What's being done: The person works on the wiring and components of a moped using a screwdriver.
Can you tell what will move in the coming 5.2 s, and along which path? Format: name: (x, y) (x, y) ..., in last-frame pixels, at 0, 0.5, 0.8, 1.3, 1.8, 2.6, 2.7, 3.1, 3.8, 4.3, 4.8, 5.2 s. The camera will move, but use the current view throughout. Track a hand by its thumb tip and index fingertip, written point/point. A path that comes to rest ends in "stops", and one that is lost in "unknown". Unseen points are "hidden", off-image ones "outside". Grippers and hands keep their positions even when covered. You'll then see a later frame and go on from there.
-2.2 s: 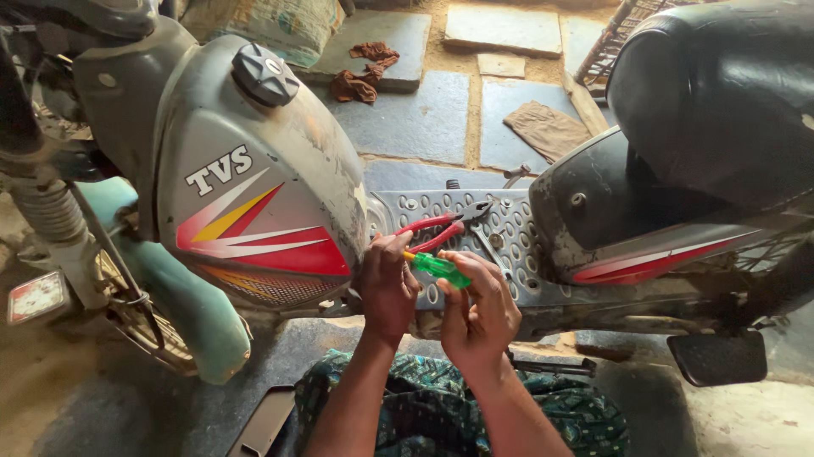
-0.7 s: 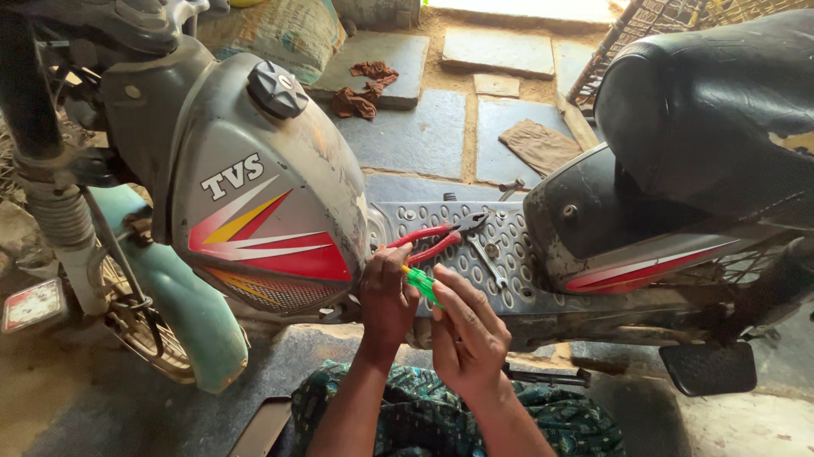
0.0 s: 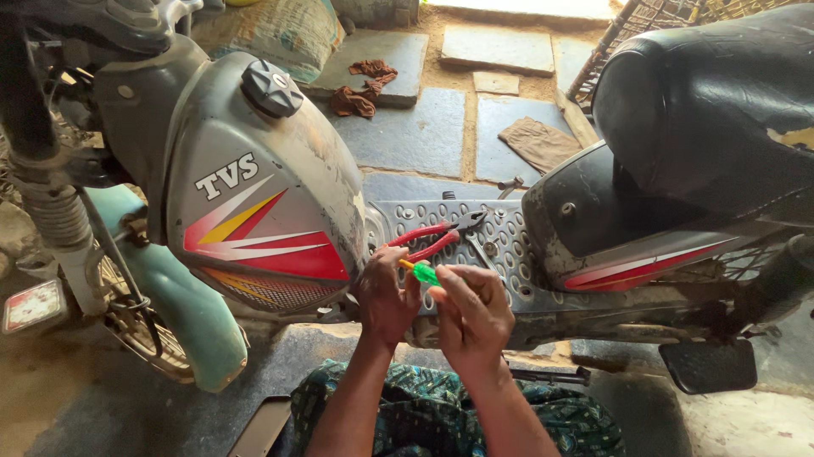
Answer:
green-handled screwdriver: (422, 273) (424, 272) (426, 273) (419, 282) (434, 277) (433, 270) (434, 268) (429, 271) (472, 297) (464, 318) (471, 332) (475, 339)
left hand: (413, 266)/(402, 252) (409, 263)/(400, 259) (408, 264)/(403, 257) (407, 272)/(410, 253) (409, 269)/(416, 248) (405, 255)/(404, 236) (403, 257)/(403, 237) (403, 255)/(403, 241) (447, 318)/(444, 263) (445, 299)/(449, 281) (460, 329)/(475, 302) (459, 340)/(471, 310)
right hand: (436, 289)/(442, 269) (445, 285)/(444, 262) (450, 293)/(445, 261) (427, 295)/(430, 275) (445, 287)/(455, 267) (433, 277)/(449, 251) (431, 275)/(450, 246) (438, 282)/(451, 243) (475, 298)/(486, 276) (471, 324)/(477, 312) (480, 348)/(482, 324) (460, 346)/(476, 323)

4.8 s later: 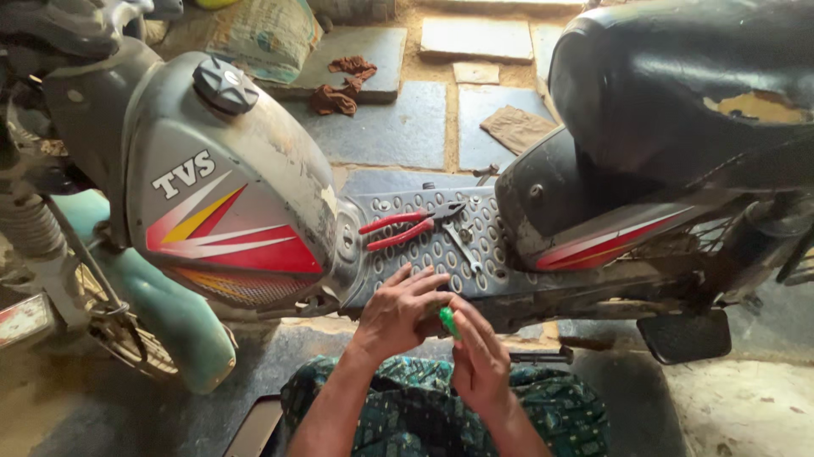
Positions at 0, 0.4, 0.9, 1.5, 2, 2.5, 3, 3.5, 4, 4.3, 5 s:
green-handled screwdriver: (448, 320) (452, 327) (448, 341) (409, 339) (385, 338) (380, 351) (374, 365) (381, 354) (388, 343) (392, 337) (394, 339)
left hand: (441, 319)/(454, 292) (440, 330)/(450, 299) (441, 330)/(447, 309) (406, 341)/(406, 323) (385, 332)/(391, 309) (406, 345)/(397, 328) (393, 353)/(385, 334) (405, 359)/(401, 345) (406, 358)/(400, 344) (400, 359)/(395, 346) (404, 367)/(399, 351)
right hand: (458, 336)/(457, 311) (438, 335)/(452, 311) (436, 344)/(443, 318) (395, 378)/(377, 355) (374, 384)/(357, 352) (376, 370)/(383, 337) (363, 380)/(366, 359) (376, 387)/(361, 359) (375, 377)/(384, 347) (387, 376)/(375, 353) (373, 389)/(364, 364)

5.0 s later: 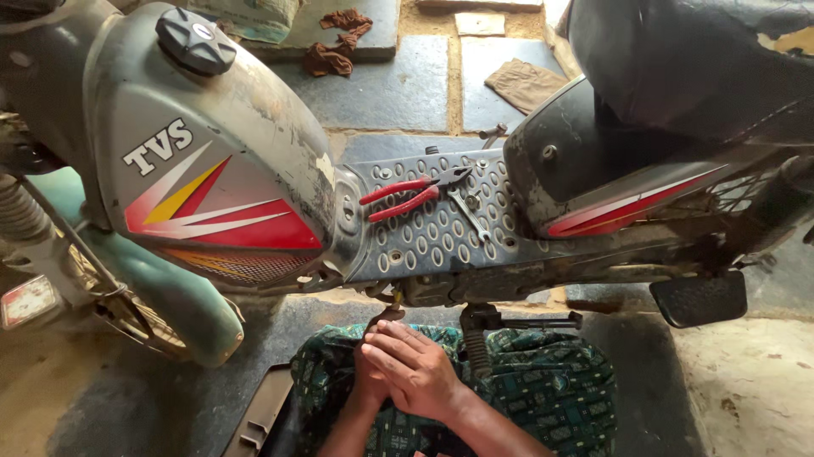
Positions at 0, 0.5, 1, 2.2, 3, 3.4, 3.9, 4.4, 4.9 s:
green-handled screwdriver: (396, 317) (396, 319) (397, 319) (379, 346) (385, 322) (379, 341) (414, 337) (424, 329) (441, 324)
left hand: (407, 345)/(402, 328) (403, 335)/(393, 320) (406, 337)/(397, 323) (396, 344)/(386, 324) (383, 340)/(384, 318) (395, 339)/(388, 327) (432, 352)/(425, 335) (438, 329)/(433, 306) (454, 307)/(473, 282)
right hand: (375, 370)/(365, 345) (374, 361)/(383, 339) (376, 360)/(381, 341) (364, 374)/(380, 352) (371, 379)/(360, 355) (363, 376)/(376, 350) (390, 375)/(396, 354) (409, 349)/(420, 330) (453, 319)/(467, 299)

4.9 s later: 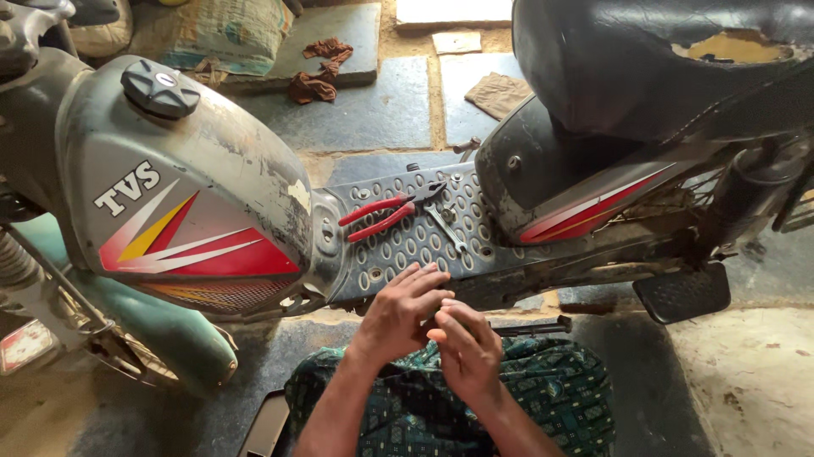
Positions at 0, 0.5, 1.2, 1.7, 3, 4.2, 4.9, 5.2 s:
green-handled screwdriver: (419, 338) (436, 331) (447, 314) (437, 309) (445, 297) (450, 295) (456, 302) (455, 300)
left hand: (434, 319)/(449, 293) (437, 328)/(438, 296) (439, 318)/(450, 294) (435, 317)/(450, 288) (448, 307)/(451, 278) (448, 304)/(447, 280) (450, 316)/(445, 282) (446, 308)/(445, 281)
right hand: (432, 332)/(442, 311) (422, 338)/(435, 315) (449, 337)/(443, 310) (436, 327)/(442, 303) (458, 313)/(452, 288) (457, 303)/(456, 274) (450, 304)/(460, 284) (449, 311)/(460, 280)

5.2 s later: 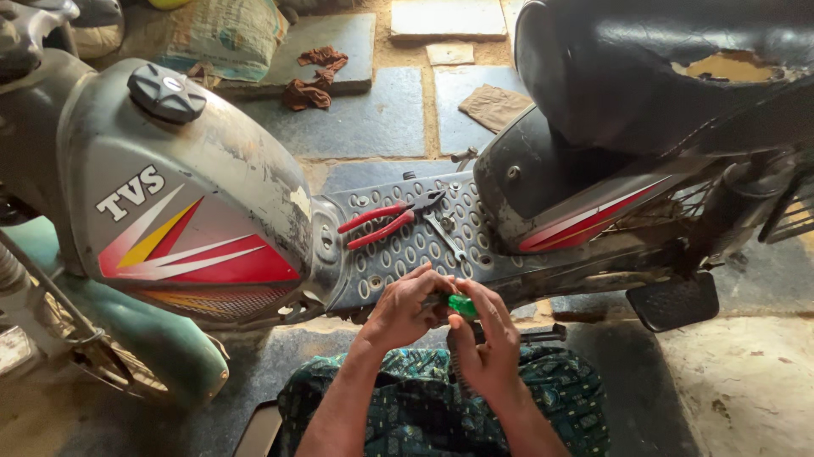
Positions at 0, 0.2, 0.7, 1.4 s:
green-handled screwdriver: (460, 306) (458, 309) (457, 326) (460, 323)
left hand: (450, 314)/(449, 287) (453, 320)/(456, 290) (447, 324)/(463, 303) (456, 325)/(462, 300)
right hand: (454, 317)/(466, 286) (455, 315)/(464, 292) (444, 328)/(456, 312) (458, 330)/(466, 316)

